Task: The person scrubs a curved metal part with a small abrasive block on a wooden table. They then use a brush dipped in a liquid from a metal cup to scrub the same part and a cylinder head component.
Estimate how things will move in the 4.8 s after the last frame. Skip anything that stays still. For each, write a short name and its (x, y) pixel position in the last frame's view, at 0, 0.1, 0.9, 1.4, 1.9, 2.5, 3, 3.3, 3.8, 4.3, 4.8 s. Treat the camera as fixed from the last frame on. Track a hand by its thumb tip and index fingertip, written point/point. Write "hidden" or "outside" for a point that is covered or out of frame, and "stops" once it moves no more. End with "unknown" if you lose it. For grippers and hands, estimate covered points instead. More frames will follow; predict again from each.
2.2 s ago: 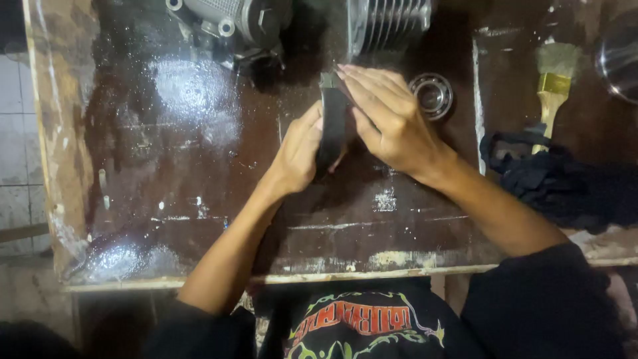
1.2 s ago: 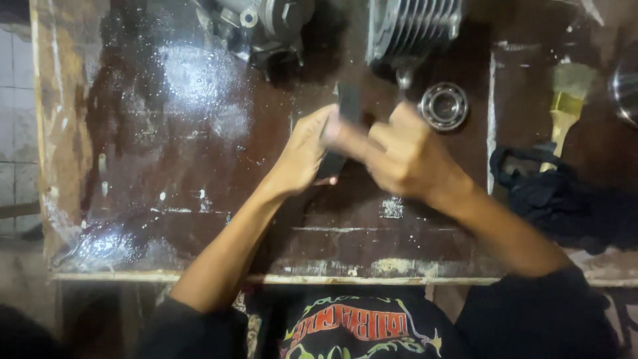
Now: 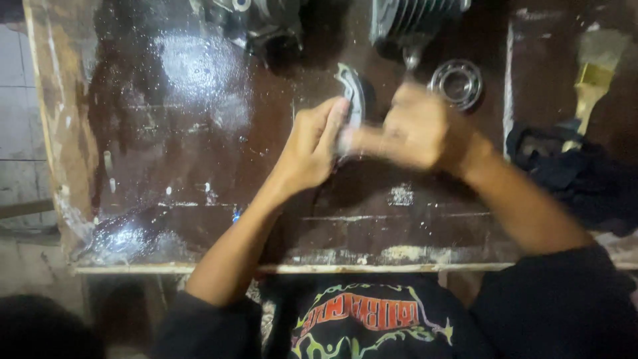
curved metal brake shoe: (357, 112) (353, 110) (348, 133) (342, 127) (353, 126) (356, 128) (342, 104) (342, 104) (342, 112) (337, 109) (335, 110)
small reddish-brown abrasive block: (357, 143) (358, 130) (358, 117) (370, 104) (426, 89) (409, 93) (415, 72) (408, 69) (379, 79) (376, 115) (373, 114)
left hand: (343, 106)/(345, 120) (342, 110)/(349, 120) (336, 115)/(337, 149) (330, 102)/(347, 149) (334, 117)/(353, 146) (344, 123)/(344, 154) (321, 99)/(346, 122) (323, 97)/(338, 123) (336, 97)/(346, 100) (326, 92)/(332, 96) (325, 91)/(331, 93)
right hand: (363, 148)/(347, 138) (370, 133)/(349, 122) (365, 120)/(346, 104) (386, 121)/(362, 106) (402, 110)/(424, 47) (375, 128)/(398, 78) (387, 100)/(403, 69) (397, 85)/(399, 60) (389, 91)/(383, 83) (378, 105)/(372, 94) (374, 114)/(373, 106)

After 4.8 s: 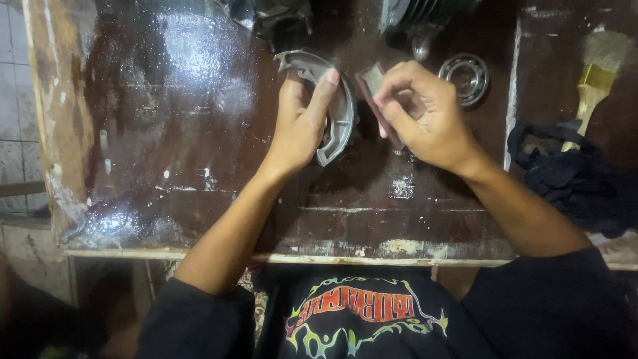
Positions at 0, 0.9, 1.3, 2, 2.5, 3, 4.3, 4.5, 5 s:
curved metal brake shoe: (340, 98) (337, 100) (336, 97) (353, 114) (346, 108) (338, 102) (338, 102) (346, 102) (347, 107)
small reddish-brown abrasive block: (379, 104) (392, 78) (387, 104) (384, 116) (383, 126) (359, 122) (369, 162) (363, 121) (362, 117)
left hand: (331, 76)/(336, 80) (329, 77)/(333, 82) (328, 73)/(331, 77) (351, 96)/(355, 108) (335, 84)/(342, 109) (322, 79)/(338, 89) (324, 72)/(346, 113) (336, 78)/(340, 110) (339, 83)/(342, 114)
right hand: (380, 103)/(380, 96) (400, 80)/(451, 1) (379, 96)/(399, 79) (367, 119)/(371, 116) (378, 128)/(391, 131) (370, 128)/(348, 108) (371, 160)/(358, 153) (378, 128)/(360, 103) (371, 132)/(357, 118)

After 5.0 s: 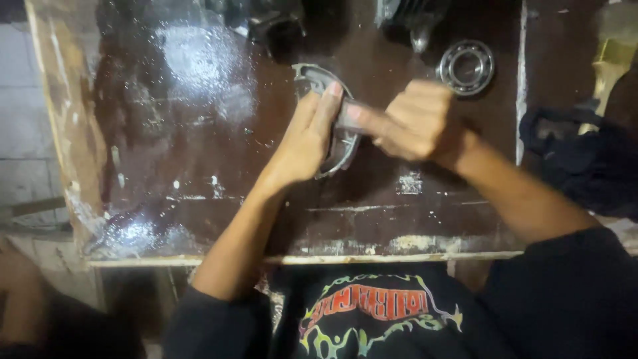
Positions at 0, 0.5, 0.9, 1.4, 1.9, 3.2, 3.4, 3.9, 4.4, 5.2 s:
curved metal brake shoe: (344, 110) (345, 110) (355, 113) (354, 121) (345, 109) outside outside outside outside outside
small reddish-brown abrasive block: (359, 119) (359, 99) (361, 153) (364, 117) (370, 112) outside outside outside hidden outside
left hand: (334, 87)/(341, 116) (334, 84)/(354, 115) (339, 86)/(363, 132) (333, 98)/(358, 118) (336, 82)/(363, 122) outside outside outside outside outside
right hand: (369, 132)/(353, 120) (371, 119)/(353, 95) (361, 142)/(347, 145) (375, 120)/(352, 109) (384, 131)/(368, 91) outside outside outside unknown

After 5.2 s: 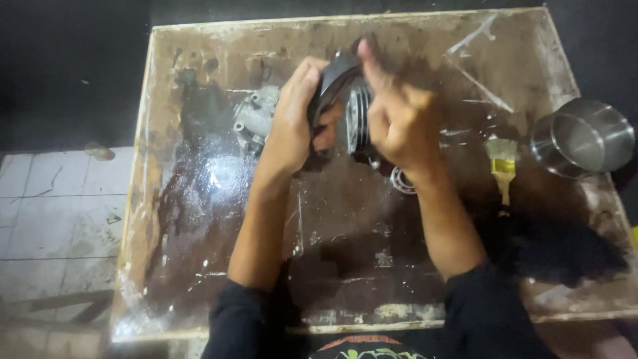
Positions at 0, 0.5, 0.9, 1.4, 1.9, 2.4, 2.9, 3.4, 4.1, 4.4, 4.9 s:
curved metal brake shoe: (331, 82) (333, 88) (326, 108) (309, 90) (316, 94) (323, 97) (329, 99) (336, 111) (327, 110) (334, 111) (339, 111)
small reddish-brown abrasive block: (363, 52) (356, 61) (334, 100) (339, 94) (344, 88) (348, 82) (333, 117) (333, 125) (374, 76) (358, 82) (404, 78)
left hand: (308, 69)/(331, 82) (316, 73)/(330, 94) (314, 82)/(329, 106) (294, 110)/(304, 91) (251, 105)/(253, 89) (301, 81)/(320, 119) (305, 90)/(323, 126) (309, 99)/(319, 124) (302, 94)/(323, 131) (324, 107)/(307, 139) (328, 116)/(333, 123)
right hand: (384, 85)/(364, 48) (370, 104)/(350, 69) (357, 119)/(339, 90) (384, 116)/(374, 84) (350, 117)/(355, 122) (360, 114)/(342, 84) (353, 126)/(328, 106) (360, 137)/(336, 112) (396, 98)/(381, 81) (391, 112)/(363, 78) (420, 96)/(413, 75)

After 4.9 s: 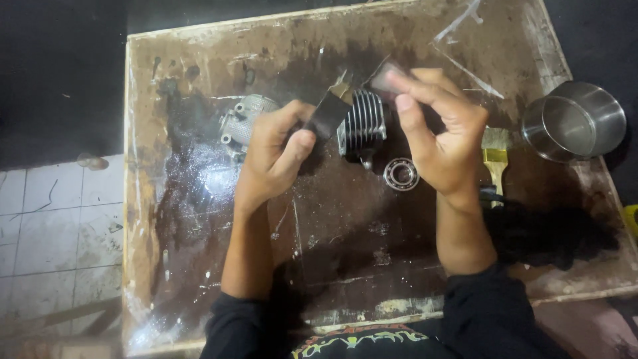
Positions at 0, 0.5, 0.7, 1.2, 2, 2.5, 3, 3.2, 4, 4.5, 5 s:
curved metal brake shoe: (319, 120) (320, 136) (322, 143) (323, 138) (322, 142) (314, 145) (309, 156) (304, 158) (299, 159) (302, 174) (304, 183)
small reddish-brown abrasive block: (387, 80) (366, 115) (360, 125) (350, 122) (348, 129) (403, 110) (356, 132) (348, 137) (361, 138) (358, 157) (365, 159)
left hand: (306, 128)/(314, 132) (315, 121)/(304, 148) (317, 125)/(306, 149) (314, 121)/(308, 146) (316, 120)/(300, 146) (302, 127)/(291, 153) (321, 142)/(294, 156) (318, 143)/(294, 159) (316, 143)/(298, 154) (322, 163)/(306, 160) (327, 178)/(309, 163)
right hand: (406, 99)/(397, 77) (379, 119)/(389, 110) (354, 137)/(370, 134) (351, 118)/(368, 143) (347, 127)/(369, 151) (408, 98)/(419, 133) (352, 134)/(374, 153) (346, 142)/(365, 155) (357, 150)/(338, 128) (355, 167)/(340, 156) (357, 174)/(347, 169)

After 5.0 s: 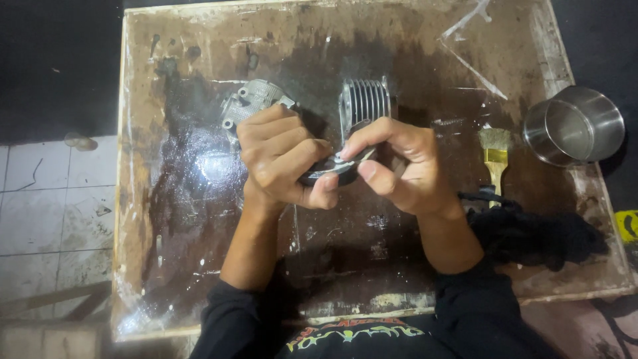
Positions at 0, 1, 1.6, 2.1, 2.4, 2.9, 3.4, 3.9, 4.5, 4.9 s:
curved metal brake shoe: (311, 172) (305, 163) (297, 125) (309, 108) (281, 120) (286, 125) (284, 133) (285, 133) stops
small reddish-brown abrasive block: (377, 150) (359, 120) (367, 113) (373, 108) (376, 106) (359, 136) (352, 137) (353, 145) (354, 140) (356, 137)
left hand: (337, 168)/(317, 151) (340, 174)/(308, 146) (354, 144)/(348, 101) (352, 127)/(280, 44) (255, 89)/(269, 80) (256, 79)/(275, 74) (251, 77)/(276, 77) (248, 79)/(272, 75) (258, 80)/(279, 79) (253, 80)/(272, 77)
right hand: (368, 165)/(356, 159) (358, 159)/(376, 112) (345, 140)/(348, 104) (382, 122)/(382, 95) (380, 121)/(365, 85) (366, 130)/(365, 120) (352, 135)/(350, 132) (354, 140)/(350, 135) (355, 133)/(350, 129) (357, 133)/(355, 129)

